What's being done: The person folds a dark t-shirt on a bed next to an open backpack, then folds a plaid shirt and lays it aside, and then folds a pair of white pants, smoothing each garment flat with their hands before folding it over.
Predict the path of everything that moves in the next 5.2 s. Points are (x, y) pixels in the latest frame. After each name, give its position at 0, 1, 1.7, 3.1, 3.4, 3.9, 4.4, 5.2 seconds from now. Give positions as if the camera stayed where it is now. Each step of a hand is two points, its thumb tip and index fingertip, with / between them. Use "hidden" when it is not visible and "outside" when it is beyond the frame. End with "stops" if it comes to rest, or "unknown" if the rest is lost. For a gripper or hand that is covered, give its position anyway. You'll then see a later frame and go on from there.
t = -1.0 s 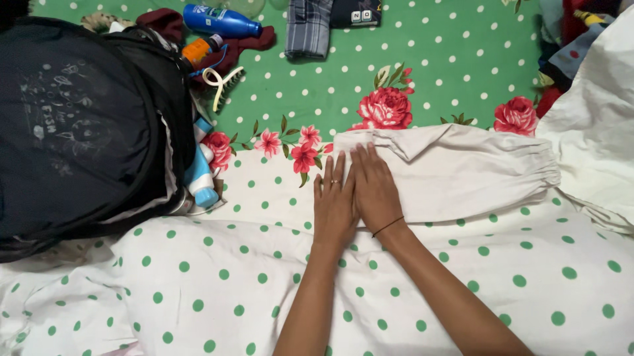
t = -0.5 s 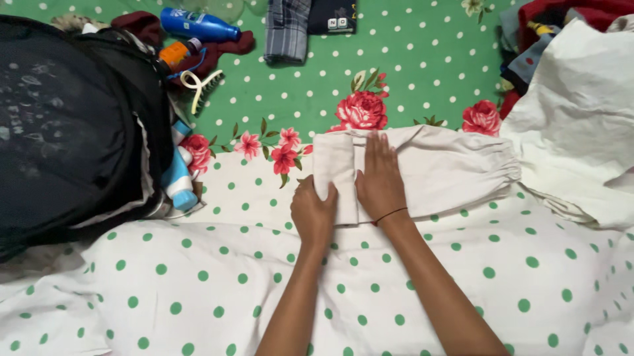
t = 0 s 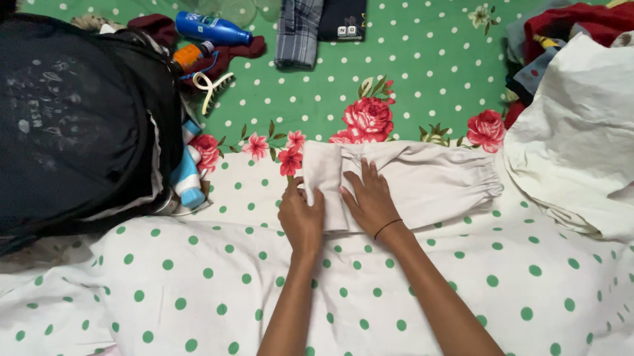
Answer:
white pants: (404, 185) (415, 182) (419, 184) (381, 182) (387, 179) (396, 179) (402, 176) (340, 189)
left hand: (317, 188)/(301, 175) (381, 211)/(360, 172) (378, 216)/(372, 188) (312, 176)/(318, 171) (313, 175)/(329, 172) (341, 190)/(342, 181) (338, 190)/(340, 183) (325, 179)/(321, 167)
right hand: (342, 191)/(347, 173) (367, 156)/(360, 165) (374, 172)/(369, 152) (324, 224)/(348, 194) (346, 204)/(359, 187) (375, 202)/(407, 185) (371, 202)/(385, 164) (345, 193)/(353, 161)

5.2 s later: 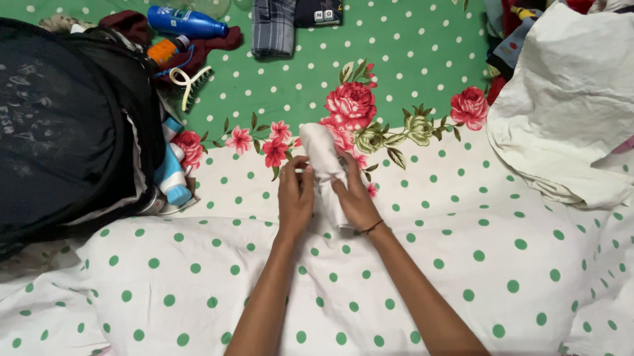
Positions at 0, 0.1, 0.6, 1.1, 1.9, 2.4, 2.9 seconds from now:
white pants: (327, 176) (328, 176) (340, 161) (341, 163) (337, 188) (332, 179) (335, 172)
left hand: (310, 166)/(306, 156) (313, 170)/(303, 156) (355, 200)/(338, 149) (342, 200)/(329, 147) (294, 178)/(283, 163) (308, 185)/(308, 164) (327, 193)/(313, 158)
right hand: (333, 180)/(338, 147) (335, 177)/(345, 147) (351, 180)/(347, 148) (331, 195)/(352, 145) (374, 187)/(366, 174) (351, 204)/(352, 167) (345, 164)/(360, 145)

